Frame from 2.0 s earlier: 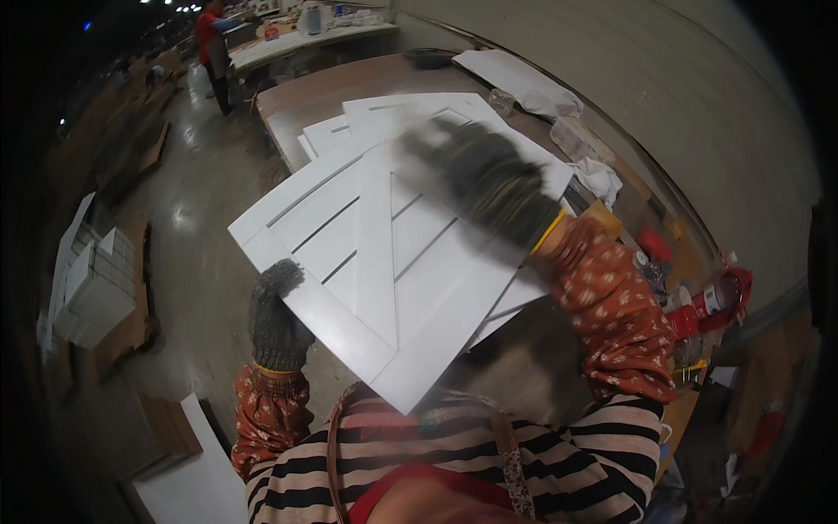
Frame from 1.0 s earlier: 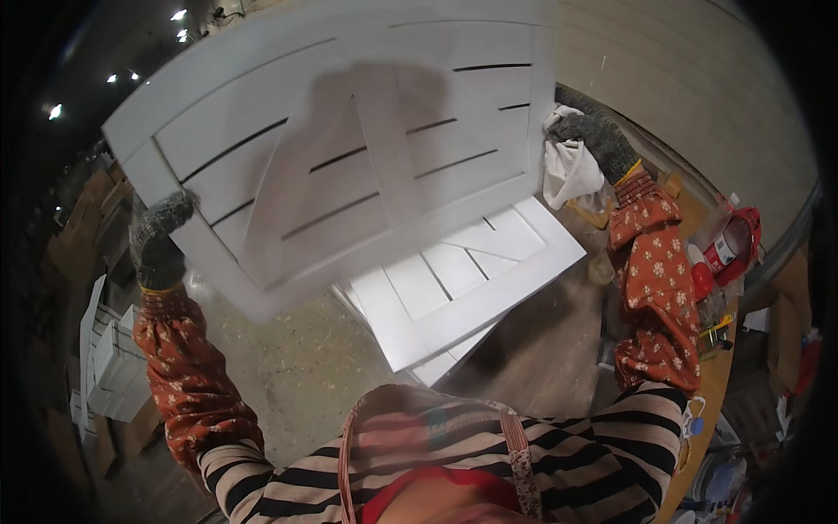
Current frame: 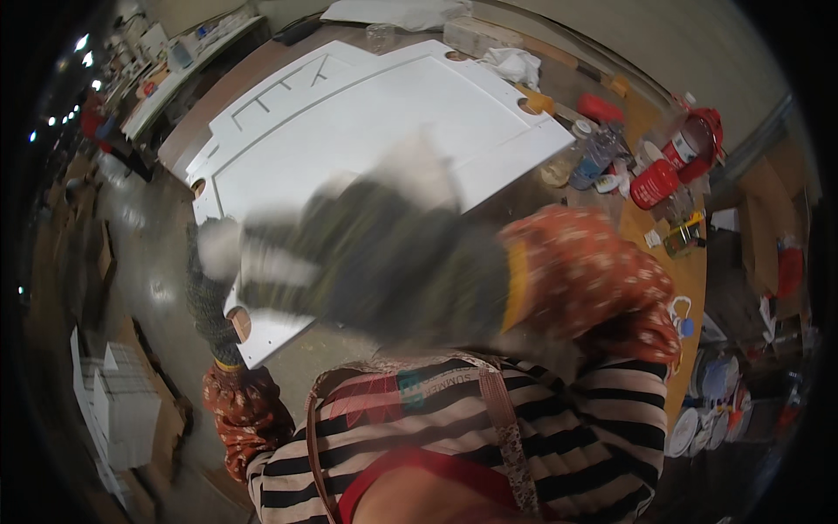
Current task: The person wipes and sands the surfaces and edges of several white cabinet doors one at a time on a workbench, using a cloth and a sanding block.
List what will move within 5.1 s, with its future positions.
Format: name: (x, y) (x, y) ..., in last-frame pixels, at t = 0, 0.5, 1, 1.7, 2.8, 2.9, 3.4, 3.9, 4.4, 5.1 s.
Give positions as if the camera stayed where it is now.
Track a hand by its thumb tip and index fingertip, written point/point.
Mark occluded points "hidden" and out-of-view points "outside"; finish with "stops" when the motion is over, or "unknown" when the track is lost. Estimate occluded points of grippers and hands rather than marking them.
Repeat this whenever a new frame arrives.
white cabinet door: (367, 147) (375, 181) (380, 166) (378, 171) (336, 158) (328, 160) (328, 157) (329, 157) (314, 161) (324, 165)
white cloth: (412, 177) (615, 202) (492, 308) stops
gray sanding block: hidden (577, 257) (571, 254) (573, 150) (485, 71) (483, 72) (437, 170) (476, 70) (423, 166) (431, 148)
left hand: (239, 276)/(231, 247) (249, 271)/(246, 246) (273, 271)/(271, 248) (348, 343)/(324, 265) (349, 286)/(343, 252) (343, 280)/(338, 250) (371, 318)/(341, 242) (372, 320)/(342, 252) (372, 317)/(344, 240) (359, 286)/(349, 234)
right hand: (356, 217)/(312, 188) (627, 187)/(622, 162) (581, 253)/(591, 230) (567, 172)/(570, 123) (482, 70)/(490, 56) (474, 70)/(482, 55) (448, 167)/(437, 146) (474, 77)/(476, 59) (438, 186)/(421, 169) (451, 179)/(418, 145)

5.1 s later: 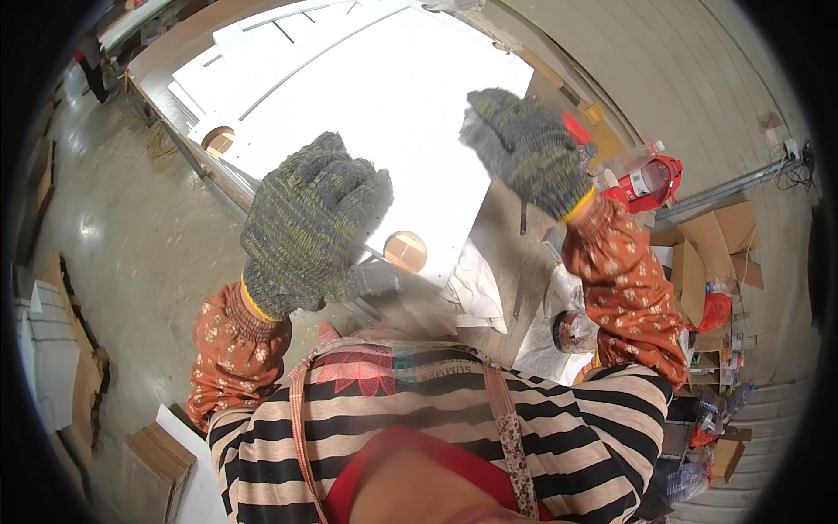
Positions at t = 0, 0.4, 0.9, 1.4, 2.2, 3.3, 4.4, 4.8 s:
white cabinet door: (380, 105) (389, 96) (370, 98) (372, 100) (337, 96) (347, 90) (336, 113) (345, 113)
gray sanding block: (471, 127) (461, 133) (409, 167) (351, 209) (445, 179) (458, 181) hidden hidden
left hand: (375, 241)/(384, 184) (379, 254)/(367, 170) (362, 245)/(345, 163) (363, 248)/(350, 163) (376, 207)/(357, 147) (370, 204)/(342, 151) (321, 245)/(319, 185) (310, 245)/(304, 179)
right hand: (480, 161)/(459, 119) (453, 177)/(451, 138) (403, 215)/(394, 160) (395, 255)/(371, 212) (447, 194)/(454, 155) (447, 196)/(478, 167) (436, 166)/(430, 135) (423, 220)/(423, 204)

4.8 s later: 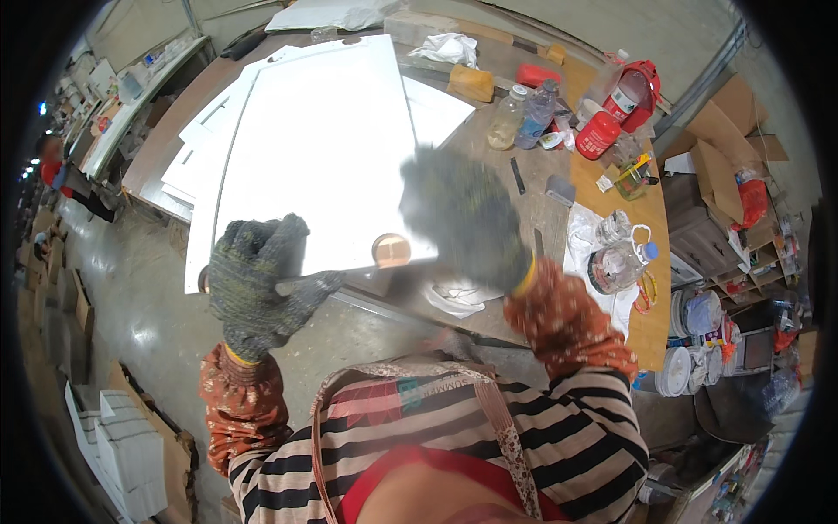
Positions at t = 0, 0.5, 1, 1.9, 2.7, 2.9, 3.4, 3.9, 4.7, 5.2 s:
white cabinet door: (312, 151) (346, 143) (340, 165) (343, 144) (340, 138) (337, 126) (323, 112) (327, 114) (333, 122) (341, 118)
gray sanding block: hidden (444, 69) (455, 74) (478, 86) (491, 81) (471, 114) (474, 208) (464, 196) (438, 201) (427, 191)
left hand: (325, 275)/(297, 220) (300, 272)/(291, 231) (252, 256)/(248, 240) (238, 194)/(244, 169) (224, 194)/(232, 167) (222, 167)/(232, 143) (394, 197)/(374, 147) (394, 209)/(382, 150) (395, 215)/(388, 155) (396, 219)/(391, 158)
right hand: (419, 218)/(411, 203) (456, 73)/(448, 62) (438, 150)/(442, 125) (480, 95)/(481, 90) (490, 83)/(491, 63) (467, 125)/(474, 99) (459, 209)/(469, 178) (449, 201)/(459, 163) (440, 205)/(434, 180) (426, 210)/(428, 166)

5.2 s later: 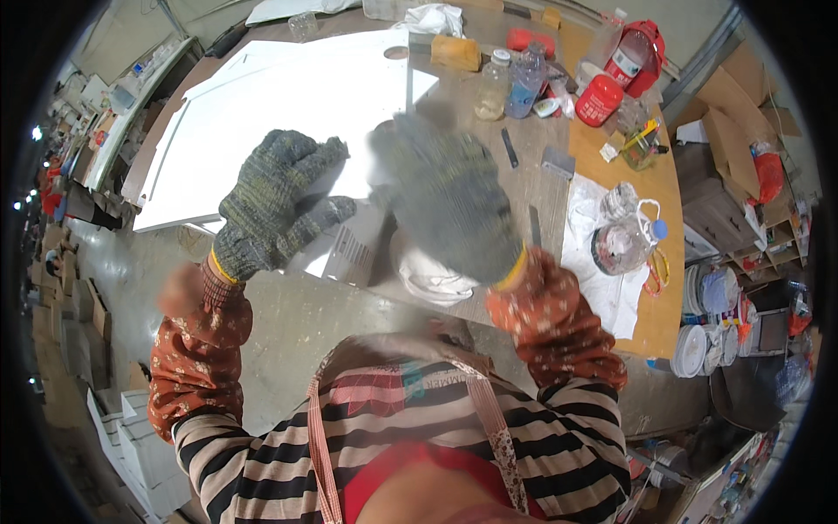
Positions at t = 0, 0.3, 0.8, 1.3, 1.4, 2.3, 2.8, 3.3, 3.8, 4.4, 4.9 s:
white cabinet door: (278, 115) (282, 114) (306, 116) (306, 116) (305, 115) (309, 110) (310, 112) (304, 123) (290, 138) (256, 152) (236, 162)
gray sanding block: (380, 177) (392, 210) (409, 83) (418, 93) (413, 141) (405, 158) (417, 213) (405, 243) (389, 198) (354, 207) (362, 198)
left hand: (347, 211)/(338, 147) (345, 208)/(338, 146) (340, 246)/(343, 166) (338, 252)/(343, 170) (335, 248)/(340, 167) (338, 249)/(342, 171) (342, 241)/(340, 161) (341, 235)/(341, 159) (322, 241)/(327, 219) (282, 210)/(267, 185) (279, 202)/(270, 162)
right hand: (382, 198)/(377, 150) (399, 212)/(381, 159) (413, 107)/(407, 87) (429, 107)/(421, 94) (423, 147)/(413, 129) (415, 161)/(408, 136) (406, 213)/(415, 186) (388, 269)/(405, 208) (398, 201)/(393, 166) (373, 208)/(349, 177) (380, 208)/(360, 183)

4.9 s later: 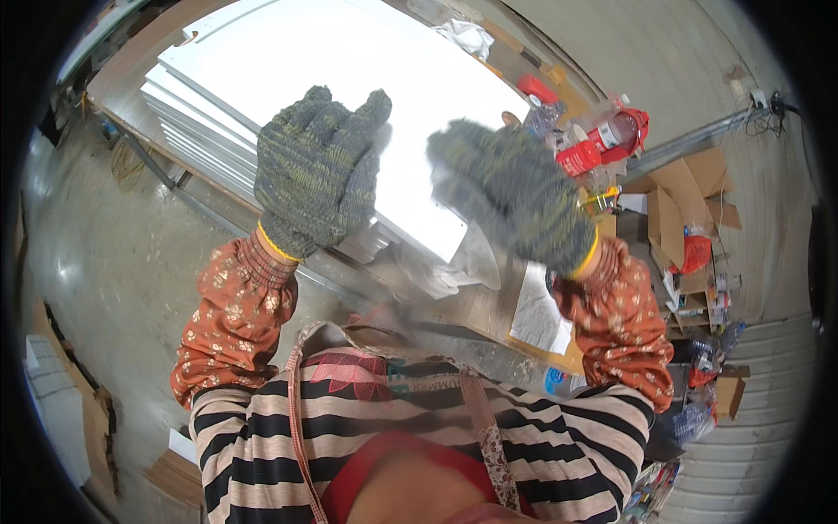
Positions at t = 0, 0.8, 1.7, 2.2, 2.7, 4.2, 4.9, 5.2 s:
white cabinet door: (340, 81) (353, 79) (400, 76) (396, 77) (408, 78) (358, 69) (326, 76) (338, 71)
gray sanding block: (441, 177) (446, 146) (502, 85) (483, 96) (479, 129) (434, 143) (438, 142) (409, 56)
left hand: (369, 147)/(383, 103) (347, 148)/(357, 125) (325, 127)/(343, 89) (392, 195)/(407, 139) (385, 198)/(405, 137) (399, 171)/(394, 120) (403, 184)/(397, 132) (412, 181)/(402, 129)
right hand: (458, 192)/(443, 163) (471, 150)/(461, 130) (505, 109)/(500, 86) (470, 115)/(481, 95) (469, 130)/(503, 111) (425, 160)/(455, 119) (443, 153)/(441, 115) (410, 57)/(421, 44)

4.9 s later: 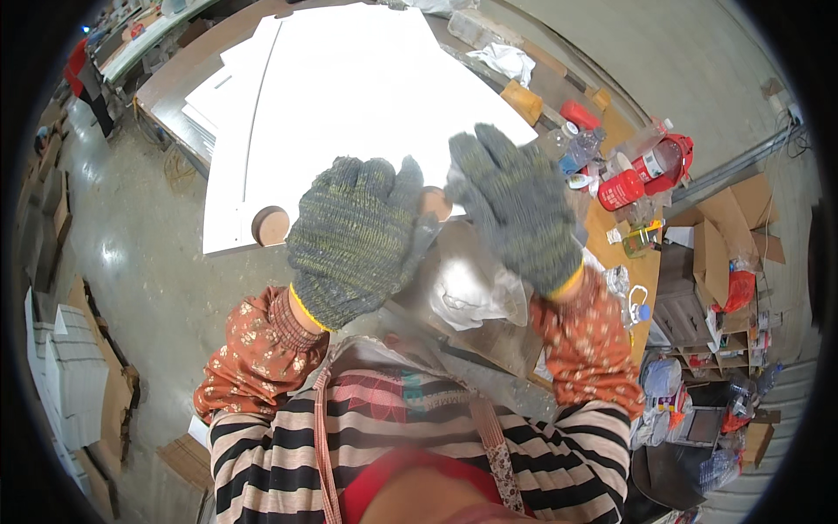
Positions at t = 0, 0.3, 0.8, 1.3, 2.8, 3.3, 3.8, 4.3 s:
white cabinet door: (340, 111) (351, 107) (355, 107) (363, 115) (404, 128) (392, 129) (381, 121) (402, 147)
gray sanding block: (457, 177) (431, 86) (426, 77) (485, 253) hidden (459, 253) (441, 252) (486, 113)
left hand: (418, 219)/(412, 167) (427, 217)/(416, 165) (421, 220)/(412, 169) (409, 217)/(410, 168) (379, 224)/(382, 183) (375, 237)/(388, 187) (384, 238)/(401, 189) (356, 254)/(374, 212)
right hand: (461, 189)/(460, 149) (431, 87)/(443, 73) (429, 83)/(435, 75) (493, 255)/(488, 203) (439, 286)/(463, 265) (454, 307)/(453, 265) (440, 301)/(433, 255) (488, 130)/(477, 109)

